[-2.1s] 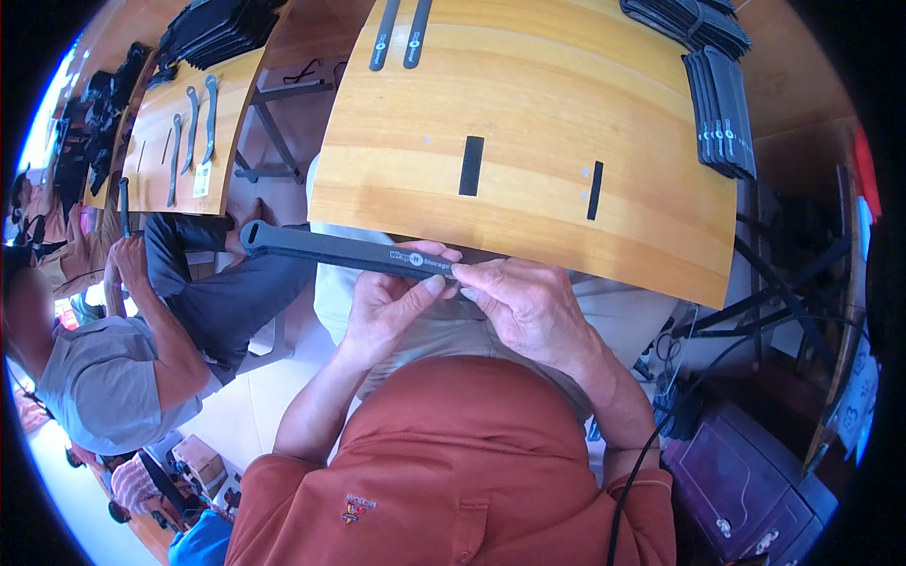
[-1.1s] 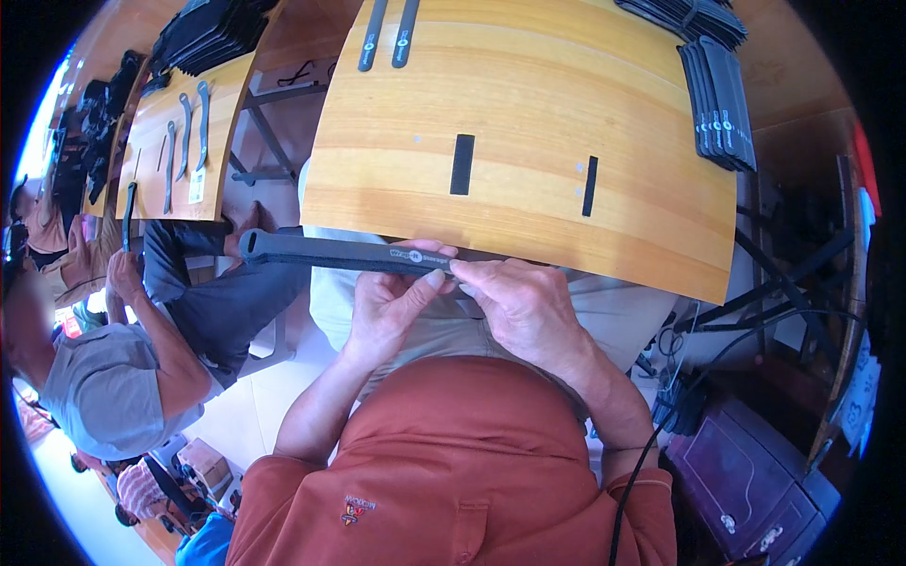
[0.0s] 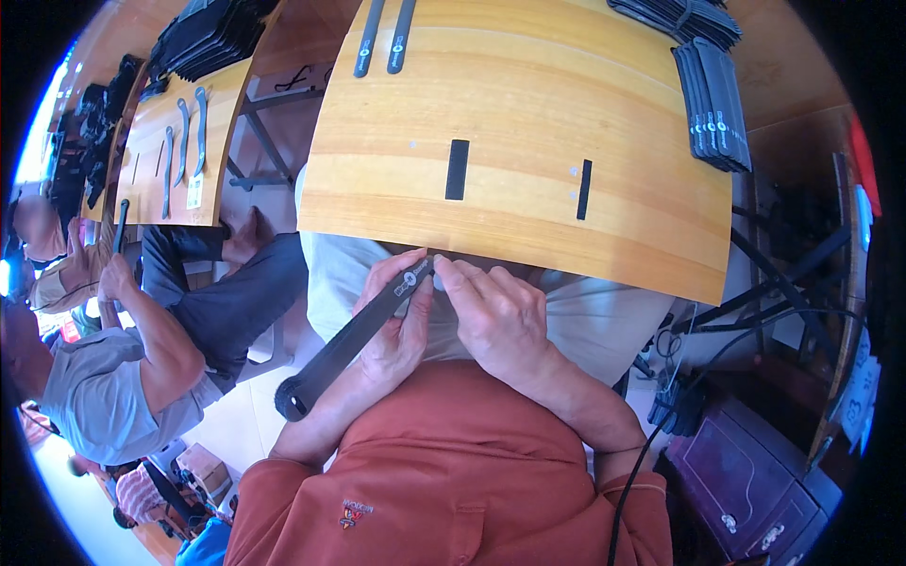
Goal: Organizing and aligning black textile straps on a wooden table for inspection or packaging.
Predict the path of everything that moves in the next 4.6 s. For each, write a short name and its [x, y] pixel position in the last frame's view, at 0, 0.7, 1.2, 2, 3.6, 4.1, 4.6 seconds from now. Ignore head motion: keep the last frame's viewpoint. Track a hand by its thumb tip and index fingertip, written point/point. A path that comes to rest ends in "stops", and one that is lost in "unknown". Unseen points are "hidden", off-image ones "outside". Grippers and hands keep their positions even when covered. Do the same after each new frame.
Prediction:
stack of black straps: [354, 337] [353, 254] [351, 244] [373, 236] [434, 258] [381, 262] [389, 257]
black strap with logo: hidden hidden hidden hidden [564, 109] outside [475, 26]
left hand: [428, 280]/[417, 255] [422, 286]/[430, 258] [438, 312]/[439, 283] [436, 311]/[441, 284] [408, 339]/[403, 337] [378, 332]/[381, 340] [383, 326]/[387, 336]
right hand: [467, 293]/[445, 260] [467, 290]/[440, 270] [481, 307]/[451, 295] [454, 315]/[441, 299] [653, 20]/[643, 21] [585, 10]/[580, 2] [467, 84]/[466, 76]

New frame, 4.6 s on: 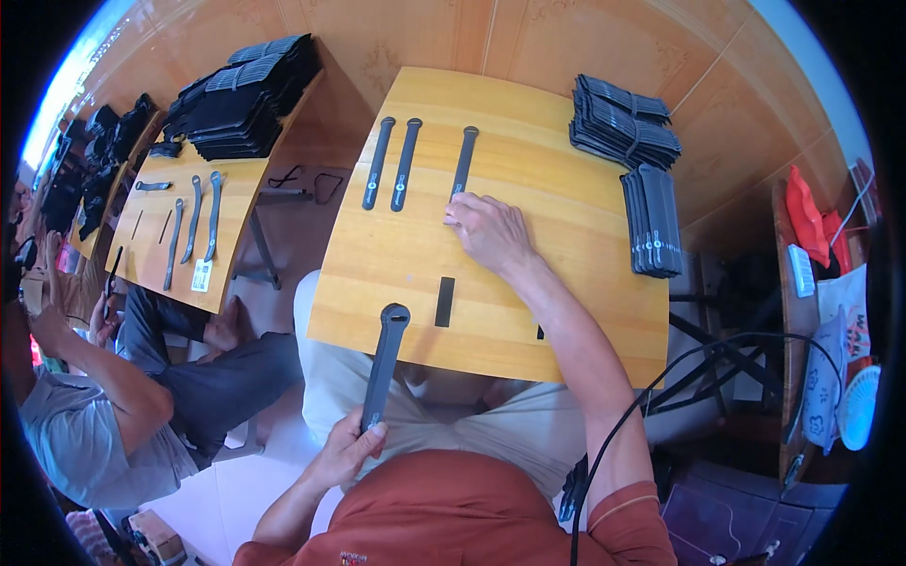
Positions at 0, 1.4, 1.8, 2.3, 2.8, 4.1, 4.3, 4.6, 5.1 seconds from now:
stack of black straps: [384, 368] [358, 340] [342, 332] [351, 358] [346, 362] [351, 374] [347, 380] [355, 382] [380, 349]
black strap with logo: [463, 170] [441, 170] stops
left hand: [379, 424]/[379, 433] [382, 403]/[401, 386] [389, 369]/[396, 346] [411, 385]/[408, 357] [415, 387]/[410, 362] [419, 405]/[412, 385] [423, 425]/[414, 403] [422, 441]/[418, 417] [414, 429]/[421, 411]
right hand: [453, 223]/[452, 215] [456, 232]/[452, 214] [446, 379]/[439, 358] [445, 400]/[439, 384] [448, 400]/[440, 381] [442, 410]/[422, 392] [449, 424]/[424, 413] [449, 433]/[432, 425] [429, 429]/[422, 417]

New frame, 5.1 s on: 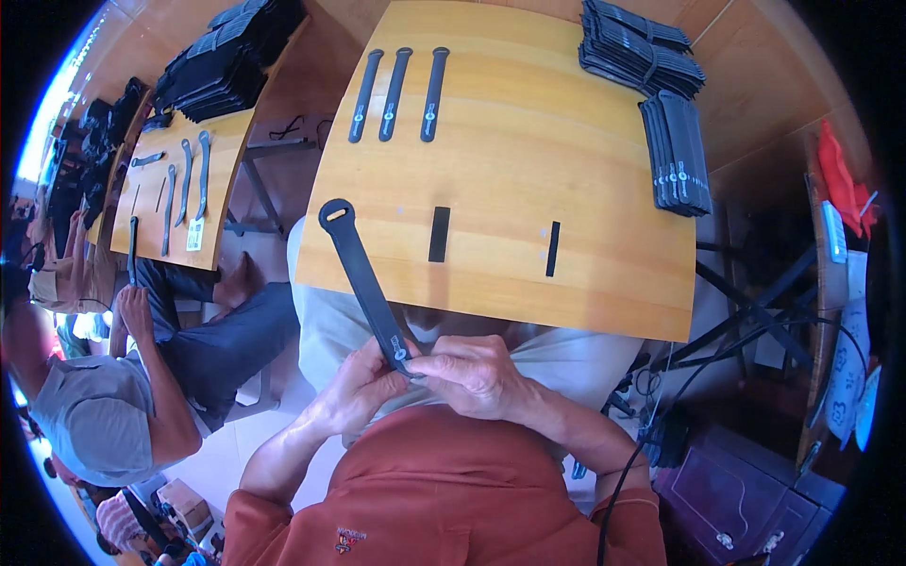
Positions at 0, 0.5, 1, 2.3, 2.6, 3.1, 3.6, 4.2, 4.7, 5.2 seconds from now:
stack of black straps: [368, 290] [428, 342] [361, 326] [349, 292] [333, 270] [337, 283] [331, 290] [322, 315] [327, 321] [331, 321]
black strap with logo: hidden [583, 228] [616, 30] [470, 96] stops
left hand: [409, 379]/[416, 358] [373, 399]/[380, 394] [348, 406]/[355, 401] [380, 351]/[401, 336] [377, 314]/[390, 291] [396, 313]/[401, 286] [400, 318]/[398, 292] [406, 319]/[399, 298] [410, 326]/[404, 305] [418, 347]/[410, 321]
right hand: [424, 379]/[413, 365] [660, 163]/[648, 158] [646, 48]/[645, 46] [476, 158]/[479, 140] [471, 249]/[459, 229] [443, 345]/[430, 323] [438, 345]/[429, 328] [444, 340]/[433, 314] [440, 337]/[423, 307] [448, 347]/[426, 331]

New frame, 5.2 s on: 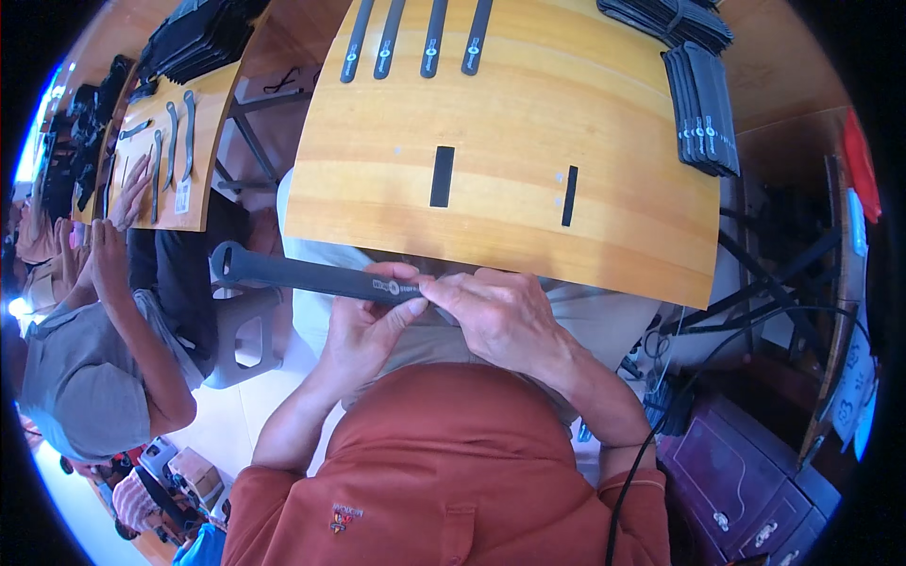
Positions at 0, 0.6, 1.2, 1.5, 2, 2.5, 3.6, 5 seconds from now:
stack of black straps: [323, 277] [340, 286] [345, 280] [386, 267] [438, 264] [395, 294] [380, 257] [331, 256]
black strap with logo: hidden hidden hidden hidden hidden [658, 28] [517, 27] [515, 33]
left hand: [419, 304]/[411, 275] [405, 350]/[419, 326] [422, 347]/[425, 320] [417, 365]/[428, 346] [408, 358]/[421, 354] [370, 369]/[377, 366] [359, 324]/[406, 320] [406, 286]/[409, 251]
right hand: [452, 304]/[428, 285] [445, 349]/[428, 335] [433, 337]/[434, 329] [437, 342]/[440, 336] [436, 340]/[429, 339] [751, 45]/[747, 44] [506, 83]/[517, 69] [458, 302]/[440, 276]

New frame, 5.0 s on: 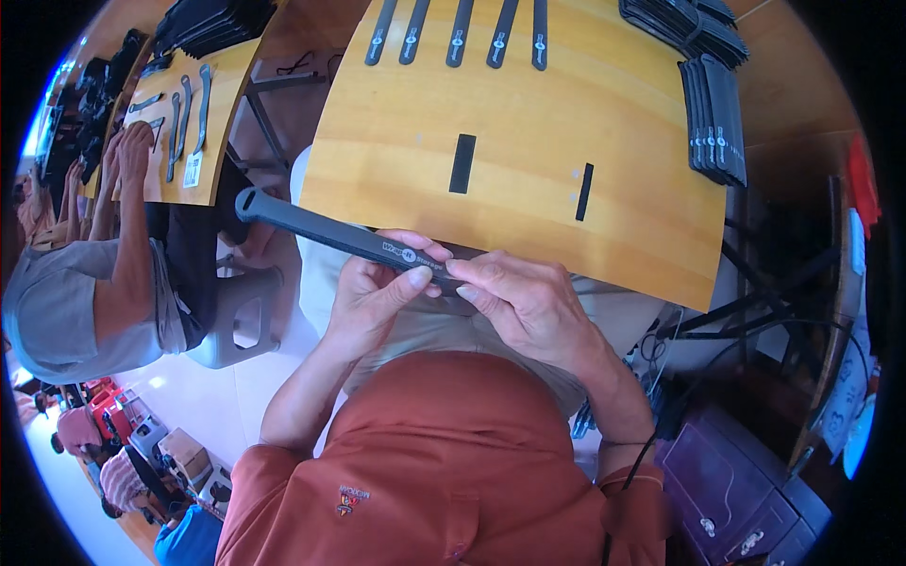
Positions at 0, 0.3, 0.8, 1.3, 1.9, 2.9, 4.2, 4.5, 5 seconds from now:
stack of black straps: [347, 239] [346, 256] [336, 265] [337, 329] [336, 302] [338, 290] [363, 249] [358, 260] [401, 254]
left hand: [421, 273]/[425, 239] [429, 293]/[426, 256] [426, 290]/[418, 257] [431, 292]/[418, 275] [427, 300]/[416, 276] [431, 346]/[429, 320] [425, 343]/[435, 323] [430, 346]/[439, 329] [431, 361]/[443, 345]
right hand: [471, 292]/[455, 265] [462, 307]/[453, 284] [463, 301]/[453, 283] [462, 299]/[452, 273] [457, 298]/[452, 263] [469, 336]/[444, 330] [434, 337]/[438, 330] [442, 337]/[444, 335] [438, 347]/[443, 330]

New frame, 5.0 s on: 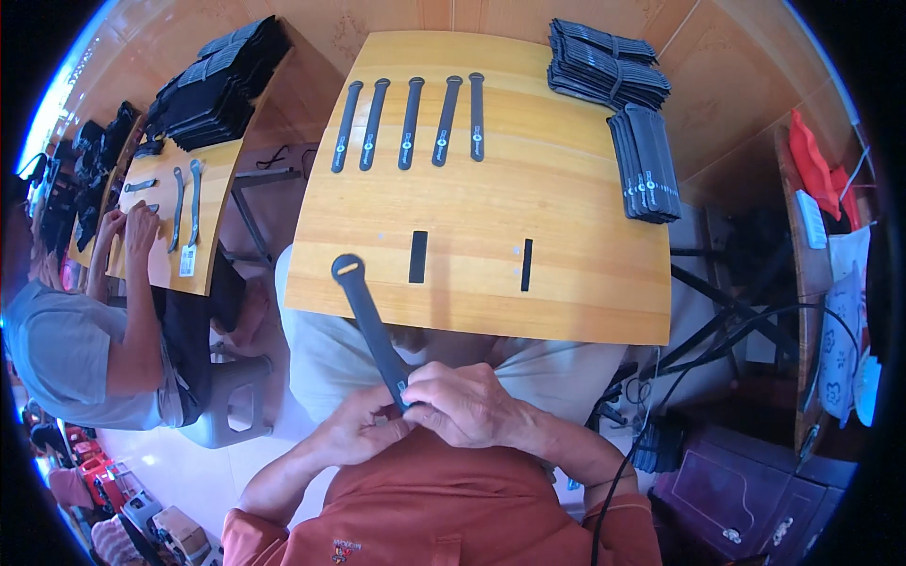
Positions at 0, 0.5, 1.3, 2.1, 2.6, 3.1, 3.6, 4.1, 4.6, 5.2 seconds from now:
stack of black straps: [374, 334] [407, 327] [372, 343] [369, 333] [381, 314] [319, 320] [326, 327] [323, 326] [315, 335] [320, 364]
black strap with logo: hidden hidden [585, 109] [516, 125] stops
left hand: [410, 424]/[419, 410] [401, 413]/[418, 399] [369, 415]/[376, 408] [374, 391]/[390, 395] [366, 374]/[406, 376] [388, 361]/[390, 333] [389, 350]/[389, 325] [387, 351]/[386, 328] [390, 350]/[389, 330] [401, 355]/[395, 337]
right hand: [411, 409]/[412, 393] [410, 418]/[413, 407] [619, 108]/[627, 101] [518, 171]/[517, 168] [515, 167]/[514, 157] [496, 271]/[487, 252] [438, 369]/[425, 350] [433, 373]/[421, 354] [439, 368]/[420, 344] [443, 365]/[424, 341]

